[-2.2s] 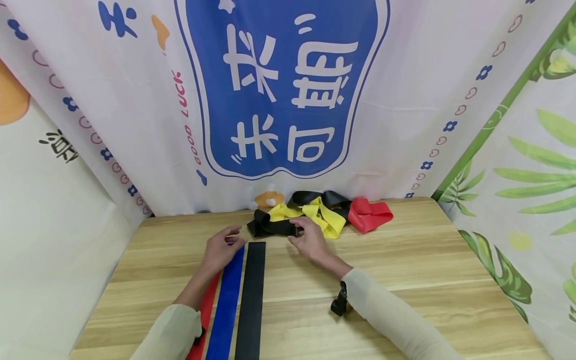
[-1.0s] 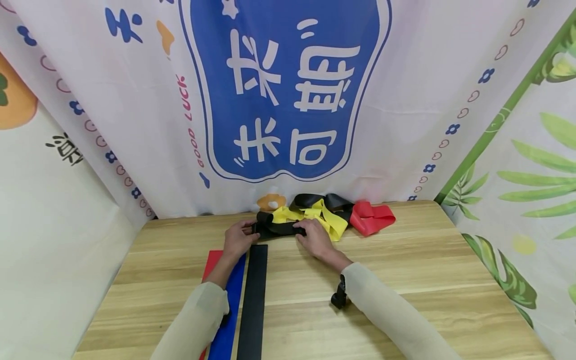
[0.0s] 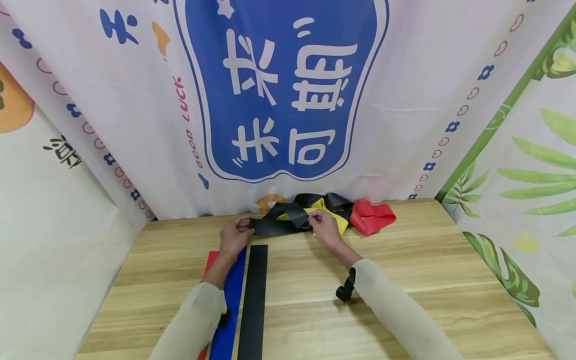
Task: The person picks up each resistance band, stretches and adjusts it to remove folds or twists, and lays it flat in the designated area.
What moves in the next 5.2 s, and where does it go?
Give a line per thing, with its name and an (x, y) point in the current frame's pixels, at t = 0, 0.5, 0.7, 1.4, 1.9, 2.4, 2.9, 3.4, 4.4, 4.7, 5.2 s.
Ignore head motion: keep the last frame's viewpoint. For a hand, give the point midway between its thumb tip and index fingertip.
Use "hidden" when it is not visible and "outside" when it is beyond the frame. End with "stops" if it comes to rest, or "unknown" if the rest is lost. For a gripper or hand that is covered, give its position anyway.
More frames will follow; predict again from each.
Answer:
black resistance band: (280, 220) (280, 219) (280, 220) (281, 221) (283, 222) (283, 222) (285, 220) (286, 221) (290, 237) (290, 242) (290, 251)
left hand: (245, 223) (237, 221) (234, 221) (233, 222) (233, 225) (234, 228) (235, 230) (234, 232) (246, 261) (249, 270) (253, 288)
right hand: (300, 217) (310, 207) (313, 205) (317, 204) (316, 207) (319, 207) (322, 205) (327, 205) (323, 203) (319, 205) (310, 207)

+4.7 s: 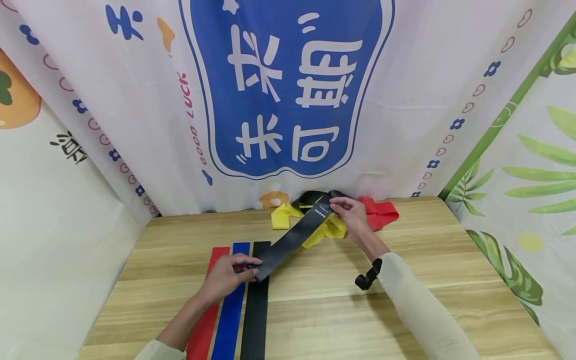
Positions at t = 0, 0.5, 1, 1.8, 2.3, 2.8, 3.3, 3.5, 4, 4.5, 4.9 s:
black resistance band: (293, 239) (293, 249) (292, 259) (285, 277) (283, 287) (284, 295) (283, 297) (282, 298) (285, 298) (279, 307) (279, 307)
yellow resistance band: (327, 229) (327, 229) (327, 229) (327, 229) (327, 229) (327, 229) (327, 229) (327, 229) (327, 229) (321, 222) (310, 225)
left hand: (252, 266) (256, 284) (264, 303) (265, 328) (266, 340) (268, 349) (267, 351) (268, 351) (270, 345) (278, 296) (276, 267)
right hand: (322, 202) (313, 204) (303, 209) (286, 222) (279, 232) (277, 238) (277, 240) (277, 241) (279, 236) (291, 224) (301, 216)

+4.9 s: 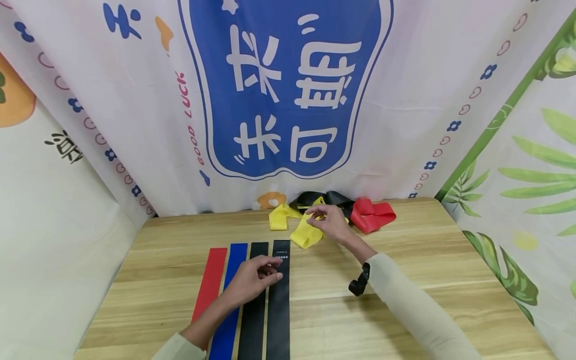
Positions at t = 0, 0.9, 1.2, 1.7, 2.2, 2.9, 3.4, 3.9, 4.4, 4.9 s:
yellow resistance band: (311, 226) (318, 223) (319, 223) (324, 224) (324, 225) (323, 225) (319, 228) (311, 230) (306, 223) (305, 220)
left hand: (275, 268) (294, 232) (305, 228) (314, 226) (315, 227) (309, 226) (300, 226) (288, 224) (273, 221) (262, 218)
right hand: (299, 217) (317, 206) (317, 205) (316, 205) (313, 207) (315, 210) (318, 209) (323, 208) (328, 207) (329, 209)

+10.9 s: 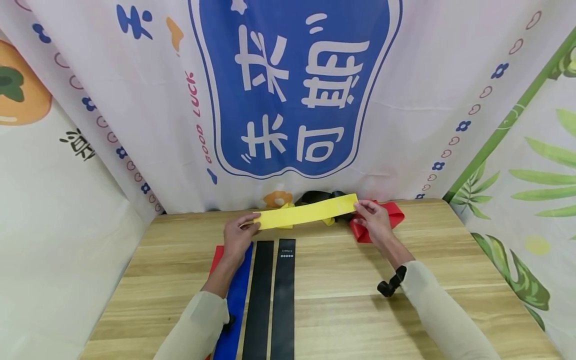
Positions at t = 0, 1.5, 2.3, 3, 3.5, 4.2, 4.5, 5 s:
yellow resistance band: (306, 213) (317, 231) (318, 244) (317, 253) (315, 268) (311, 284) (309, 288) (309, 291)
left hand: (253, 219) (271, 251) (287, 284) (295, 298) (299, 317) (299, 334) (299, 339) (300, 343)
right hand: (347, 203) (349, 198) (337, 199) (325, 203) (315, 214) (306, 226) (303, 231) (301, 234)

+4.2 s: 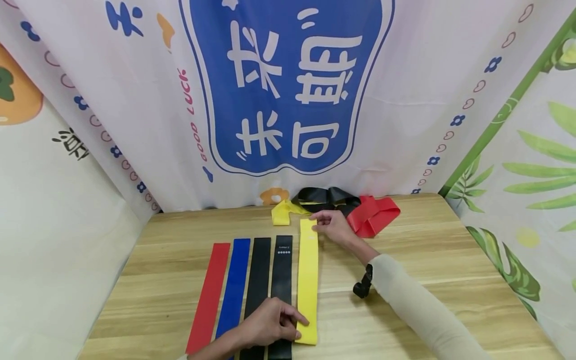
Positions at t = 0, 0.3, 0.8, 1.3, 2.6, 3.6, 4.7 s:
yellow resistance band: (308, 280) (306, 284) (306, 287) (306, 293) stops
left hand: (296, 330) (296, 334) (297, 339) (298, 345) (277, 259) (268, 220) (264, 216)
right hand: (302, 223) (300, 228) (297, 231) (297, 235) (314, 218) (315, 217) (321, 213)

